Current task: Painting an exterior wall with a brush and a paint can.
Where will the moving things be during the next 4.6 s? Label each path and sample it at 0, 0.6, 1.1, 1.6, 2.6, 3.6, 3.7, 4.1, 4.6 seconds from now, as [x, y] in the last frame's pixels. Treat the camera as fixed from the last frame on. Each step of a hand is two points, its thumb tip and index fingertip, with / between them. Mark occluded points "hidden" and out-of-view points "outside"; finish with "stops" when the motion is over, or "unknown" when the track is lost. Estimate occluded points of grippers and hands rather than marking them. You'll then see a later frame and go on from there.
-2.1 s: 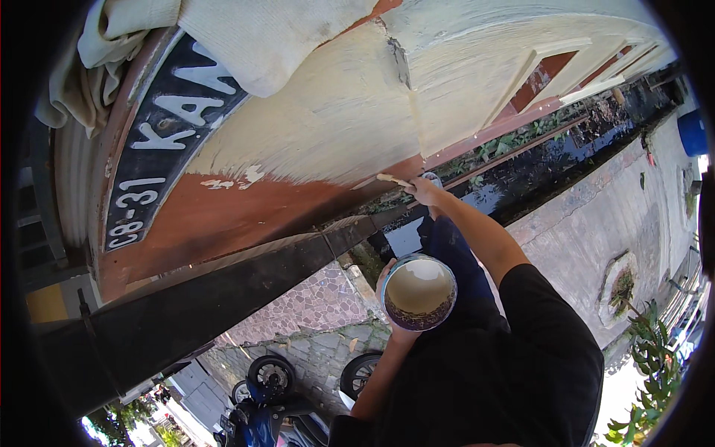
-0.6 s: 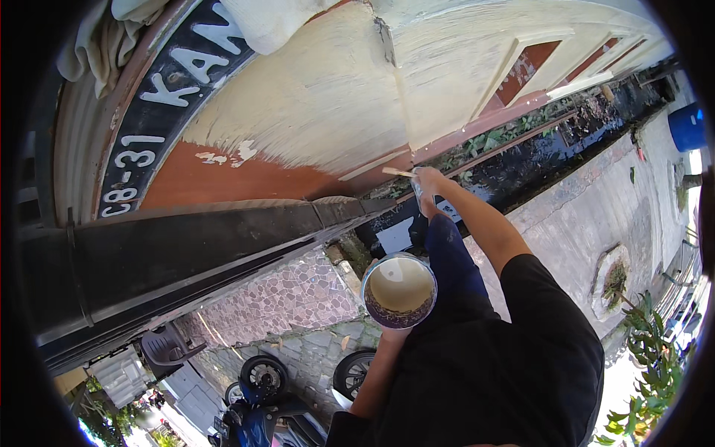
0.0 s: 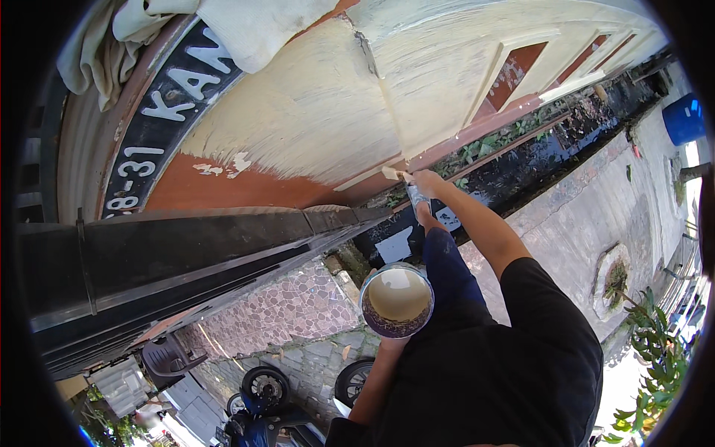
wooden-handled paintbrush: [399, 173] [418, 165] [384, 170] [366, 179] [409, 171] [346, 184] [364, 170] [372, 186] [430, 165]
right hand: [415, 186]/[418, 184] [423, 177]/[428, 178] [396, 178]/[401, 179] [382, 186]/[388, 186] [417, 179]/[421, 179] [366, 186]/[368, 176] [382, 174]/[385, 165] [392, 187]/[395, 179] [428, 171]/[431, 164]

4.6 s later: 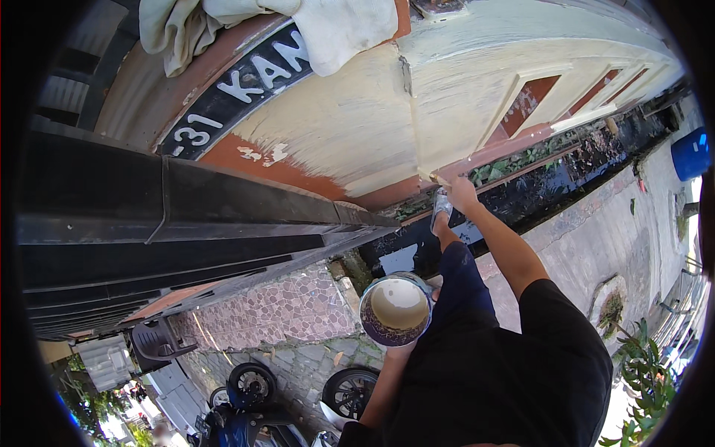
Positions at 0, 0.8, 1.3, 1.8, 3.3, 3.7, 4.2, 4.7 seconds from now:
open blue paint can: [395, 310] [386, 301] [388, 302] [386, 297] [378, 290] [378, 293] stops
wooden-handled paintbrush: [442, 182] [384, 193] [421, 176] [441, 150] [377, 161] [440, 122] [374, 110] [454, 118]
left hand: [425, 307]/[410, 287] [424, 304]/[408, 288] [423, 307]/[405, 290] [419, 307]/[391, 286] [417, 303]/[383, 280] [418, 304]/[383, 280] [422, 306]/[384, 282] [422, 312]/[387, 286]
right hand: [439, 188]/[443, 181] [396, 197]/[398, 196] [430, 186]/[430, 187] [448, 160]/[451, 162] [400, 170]/[404, 167] [447, 139]/[452, 141] [393, 129]/[400, 127] [470, 129]/[481, 134]

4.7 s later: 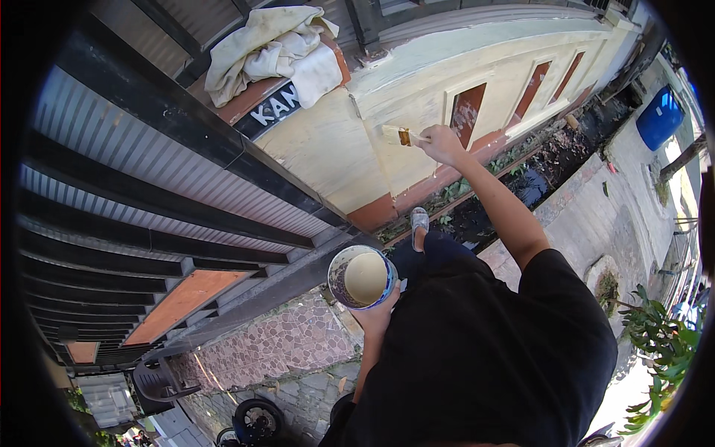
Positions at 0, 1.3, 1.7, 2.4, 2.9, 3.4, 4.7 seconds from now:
open blue paint can: [362, 277] [442, 296] [469, 305] [483, 322] [479, 315] [460, 332] hidden
wooden-handled paintbrush: [404, 136] [476, 239] [505, 251] [507, 259] [498, 254] [476, 256] [377, 205]
left hand: [398, 284]/[367, 268] [472, 305]/[426, 297] [496, 311]/[463, 303] [511, 326]/[476, 318] [506, 323]/[463, 316] [490, 329]/[460, 324] unknown
right hand: [418, 142]/[428, 144] [488, 246]/[490, 253] [511, 258]/[511, 265] [515, 265]/[515, 272] [506, 260]/[508, 268] [485, 264]/[487, 268] [388, 211]/[388, 211]

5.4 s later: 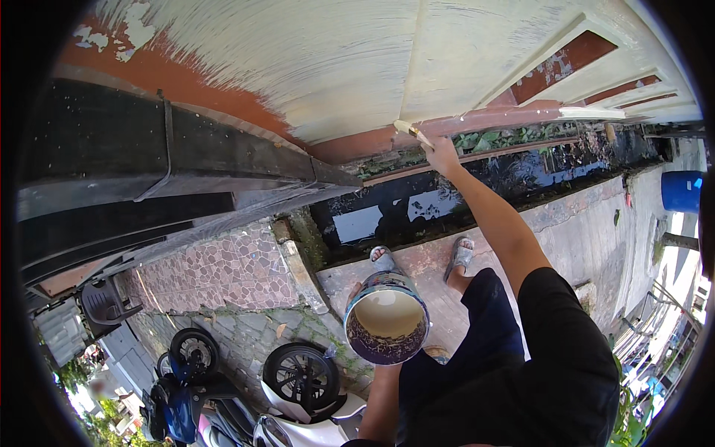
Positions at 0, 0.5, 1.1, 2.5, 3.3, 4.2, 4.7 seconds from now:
open blue paint can: hidden [386, 323] [384, 325] [380, 339] [381, 341] [485, 335] [522, 357]
wooden-handled paintbrush: [413, 132] [375, 131] [368, 135] [412, 150] [350, 152] [518, 231] [551, 258]
right hand: [416, 144]/[418, 145] [390, 144]/[392, 144] [387, 142]/[389, 143] [422, 158]/[423, 157] [374, 158]/[372, 157] [522, 253]/[523, 250] [552, 281]/[546, 279]

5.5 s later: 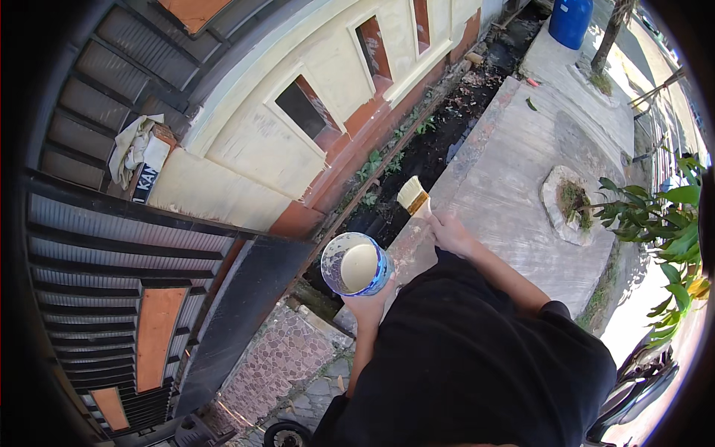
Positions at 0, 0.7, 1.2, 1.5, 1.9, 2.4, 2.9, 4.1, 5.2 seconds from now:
open blue paint can: [355, 265] [429, 184] [439, 168] [441, 139] [446, 102] [467, 67] [483, 74] [480, 165] [430, 141]
wooden-handled paintbrush: [417, 200] [482, 160] [490, 135] [475, 112] [470, 92] [482, 77] [485, 67] [446, 114] [421, 115]
left hand: [391, 276]/[352, 254] [467, 193]/[435, 181] [473, 169]/[450, 162] [472, 143]/[444, 133] [473, 111]/[441, 99] [493, 70]/[467, 64] [508, 80]/[472, 79] [500, 143]/[474, 163] [450, 122]/[424, 142]
right hand: [427, 216]/[427, 229] [492, 169]/[491, 177] [504, 145]/[501, 147] [488, 120]/[489, 127] [483, 98]/[487, 109] [494, 82]/[498, 90] [495, 70]/[501, 76] [459, 113]/[465, 121] [431, 113]/[439, 120]

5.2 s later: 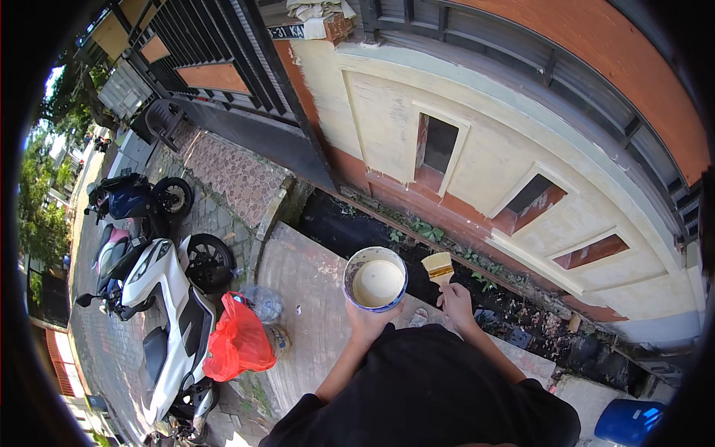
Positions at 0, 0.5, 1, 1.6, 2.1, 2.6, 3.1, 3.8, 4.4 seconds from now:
open blue paint can: [375, 279] [355, 278] [351, 270] [347, 272] [368, 277] [415, 305] [460, 340] [505, 403] [554, 439]
wooden-handled paintbrush: [440, 270] [409, 256] [407, 260] [411, 288] [423, 299] [459, 326] [501, 359] outside outside
left hand: [402, 301]/[375, 273] [375, 302]/[341, 268] [362, 297]/[338, 259] [350, 302]/[349, 266] [369, 316]/[379, 275] [415, 341]/[423, 295] [454, 374]/[469, 332] [482, 416]/[519, 385] outside/[570, 422]
right hand: [444, 281]/[438, 291] [414, 269]/[409, 279] [411, 275]/[405, 283] [407, 305]/[400, 310] [414, 317]/[411, 321] [450, 343]/[445, 343] [491, 373]/[481, 373] outside outside

